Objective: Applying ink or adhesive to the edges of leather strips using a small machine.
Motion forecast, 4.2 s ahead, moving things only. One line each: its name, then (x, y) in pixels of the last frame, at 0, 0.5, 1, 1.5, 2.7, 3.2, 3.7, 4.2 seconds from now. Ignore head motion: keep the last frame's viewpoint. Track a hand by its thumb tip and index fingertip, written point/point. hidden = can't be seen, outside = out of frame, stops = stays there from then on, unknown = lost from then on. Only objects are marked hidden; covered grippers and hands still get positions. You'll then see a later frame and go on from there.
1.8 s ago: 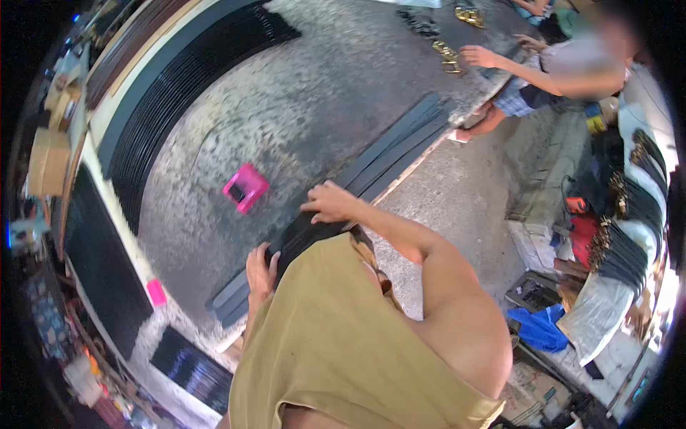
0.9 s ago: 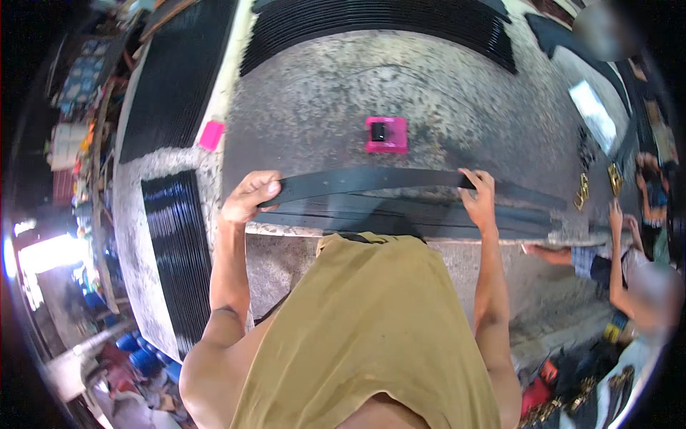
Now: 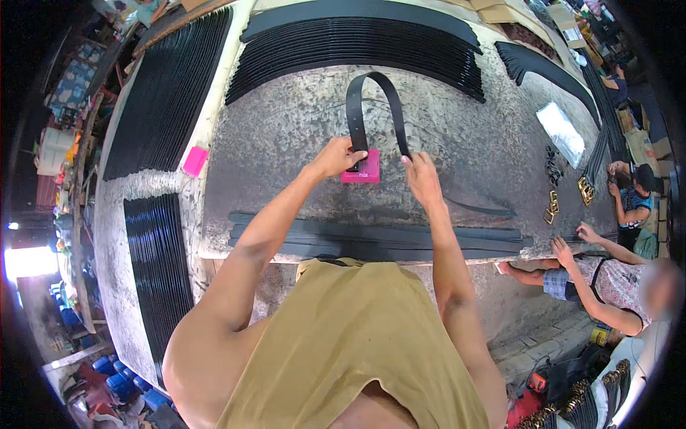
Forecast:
black leather belt strip: (401, 134) (402, 143) (399, 146) (369, 148) (408, 112) (458, 205) (475, 206) (477, 203)
left hand: (366, 156)/(365, 152) (358, 159)/(358, 153) (355, 161)/(356, 157) (326, 173)/(327, 175) (242, 219)/(247, 207) (290, 207)/(291, 198) (350, 187)/(352, 181) (340, 186)/(334, 158)
right hand: (406, 159)/(408, 155) (405, 167)/(408, 162) (401, 169)/(405, 166) (391, 173)/(394, 168) (436, 148)/(436, 131) (559, 212)/(563, 197) (377, 197)/(374, 177) (382, 186)/(370, 169)

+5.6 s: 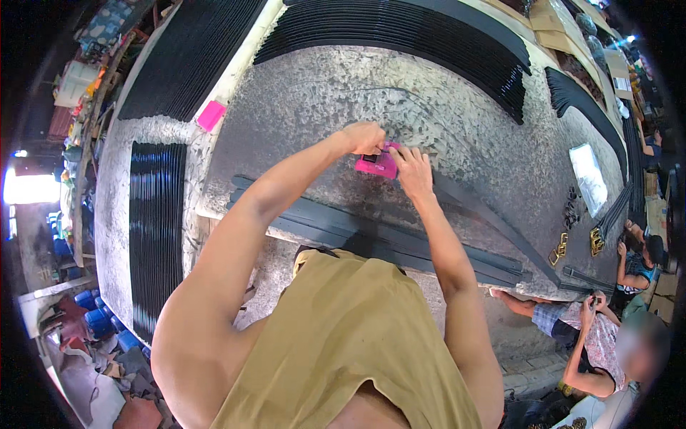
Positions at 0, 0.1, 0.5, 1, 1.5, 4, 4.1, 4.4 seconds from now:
black leather belt strip: (493, 217) (490, 217) (491, 218) (460, 190) (414, 170) (525, 195) (516, 191) (450, 171)
left hand: (377, 152)/(372, 148) (367, 151)/(362, 148) (381, 155)/(377, 152) (326, 143)/(328, 141) (306, 143)/(314, 137) (385, 151)/(389, 145) (379, 150)/(383, 145) (320, 145)/(322, 141)
right hand: (401, 164)/(392, 149) (394, 162)/(386, 147) (406, 166)/(397, 150) (388, 165)/(380, 147) (395, 168)/(383, 149) (631, 279)/(632, 259) (621, 275)/(622, 256) (565, 244)/(565, 227)

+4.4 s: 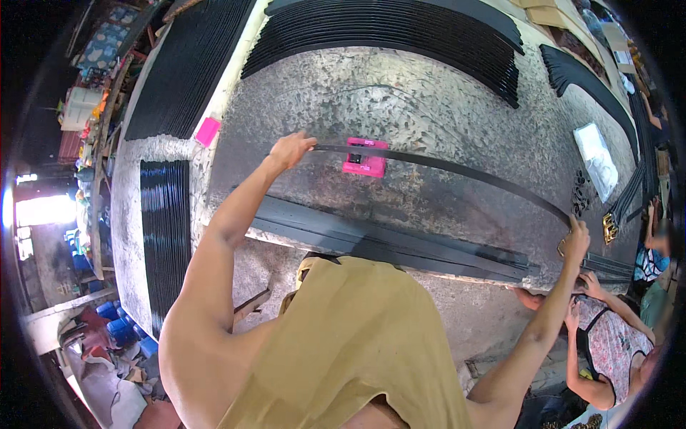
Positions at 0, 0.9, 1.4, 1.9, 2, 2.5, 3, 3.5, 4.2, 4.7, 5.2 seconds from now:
black leather belt strip: (442, 164) (242, 149) (311, 109) (371, 88) (373, 91) (369, 88) (389, 54) (413, 54) (411, 47) stops
left hand: (310, 150)/(313, 145) (152, 172)/(153, 168) (169, 173)/(171, 168) (261, 131)/(266, 133) (258, 131)/(264, 132) (333, 127)/(334, 111) (366, 80)/(363, 65) (364, 77)/(363, 63) (348, 78)/(346, 65) (318, 71)/(312, 51) (319, 72)/(314, 54)
right hand: (574, 234)/(573, 215) (372, 163)/(363, 149) (382, 157)/(389, 142) (468, 169)/(468, 163) (476, 169)/(475, 165) (404, 137)/(413, 121) unknown

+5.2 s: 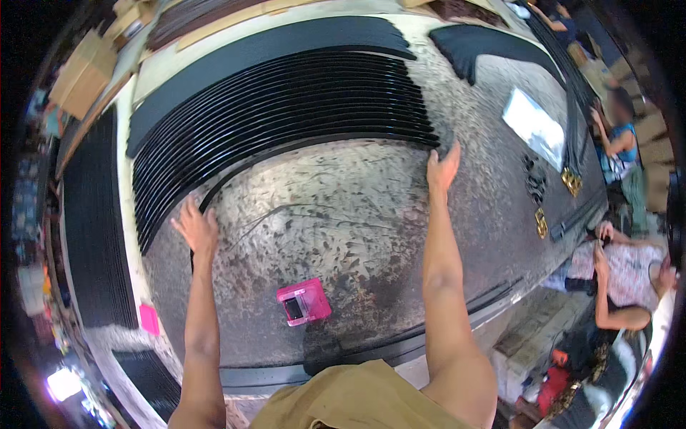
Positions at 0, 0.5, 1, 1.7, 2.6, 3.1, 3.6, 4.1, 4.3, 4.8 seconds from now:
black leather belt strip: (287, 149) (249, 165) (250, 168) stops
black leather belt strip: hidden hidden hidden hidden (379, 334) (390, 336) (337, 289) (338, 266) stops
left hand: (208, 212)/(192, 196) (226, 241)/(210, 229) unknown
right hand: (435, 154)/(456, 141) (254, 202)/(249, 183) unknown

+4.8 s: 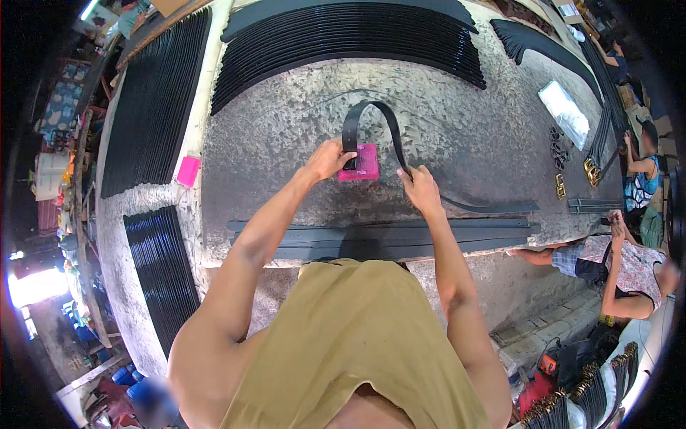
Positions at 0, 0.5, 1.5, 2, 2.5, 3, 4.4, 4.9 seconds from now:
black leather belt strip: (397, 142) (392, 170) (446, 202) (482, 200) (480, 199) (484, 198) (485, 186) (481, 184)
left hand: (352, 155)/(351, 148) (341, 133)/(349, 139) (282, 217)/(278, 206) (364, 190)/(364, 185) (357, 195)/(360, 166) (319, 202)/(298, 184) (347, 157)/(342, 155) (352, 158)/(346, 157)
right hand: (400, 170)/(408, 174) (388, 173)/(397, 174) (554, 200)/(555, 185) (414, 198)/(413, 174) (389, 189)/(375, 171) (395, 180)/(383, 164) (374, 163)/(360, 149) (378, 165)/(364, 150)

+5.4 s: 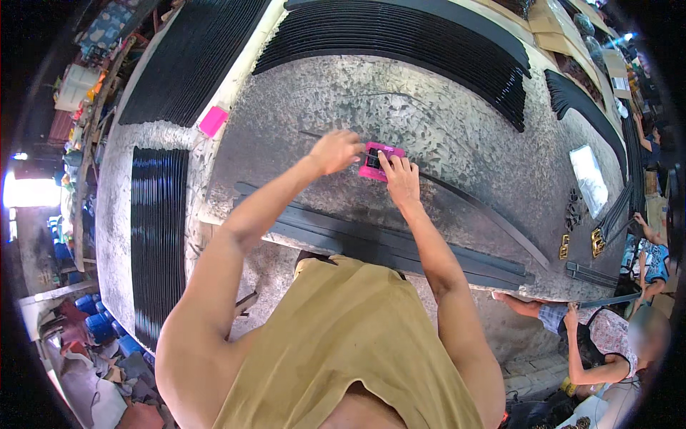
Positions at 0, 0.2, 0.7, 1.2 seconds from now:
black leather belt strip: (452, 189) (446, 189) (340, 149) (233, 149)
left hand: (353, 156)/(355, 149) (352, 155)/(353, 150) (237, 142)/(237, 136) (137, 164)/(137, 160)
right hand: (391, 171)/(381, 152) (393, 171)/(382, 152) (401, 174)/(387, 153) (372, 166)/(359, 148)

